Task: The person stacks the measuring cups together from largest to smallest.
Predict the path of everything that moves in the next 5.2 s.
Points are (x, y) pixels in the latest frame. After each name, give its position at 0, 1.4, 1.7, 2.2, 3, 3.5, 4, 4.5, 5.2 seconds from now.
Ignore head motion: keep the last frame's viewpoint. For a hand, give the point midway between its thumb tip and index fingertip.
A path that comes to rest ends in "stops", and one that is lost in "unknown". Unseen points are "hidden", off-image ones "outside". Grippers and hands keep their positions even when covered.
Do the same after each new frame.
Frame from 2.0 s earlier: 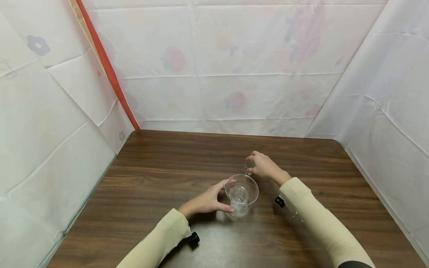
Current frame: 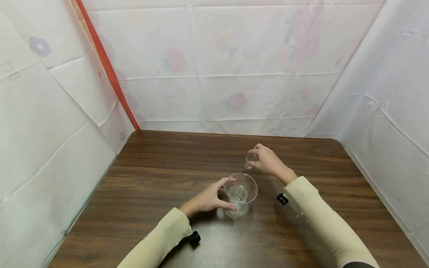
small clear measuring cup: (251, 161) (249, 160) (249, 161) (248, 161) (247, 162) (246, 163) (245, 164) (244, 165) (242, 168)
right hand: (242, 160) (241, 157) (240, 158) (239, 158) (238, 160) (236, 162) (236, 162) (235, 164) (233, 167)

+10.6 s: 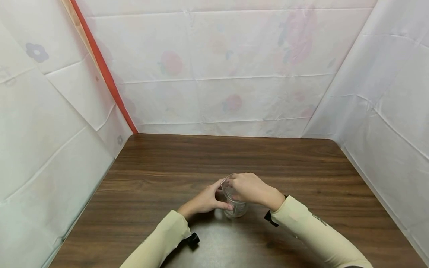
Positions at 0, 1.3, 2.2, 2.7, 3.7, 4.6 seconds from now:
right hand: (224, 193) (222, 193) (222, 187) (226, 184) (234, 179) (239, 190)

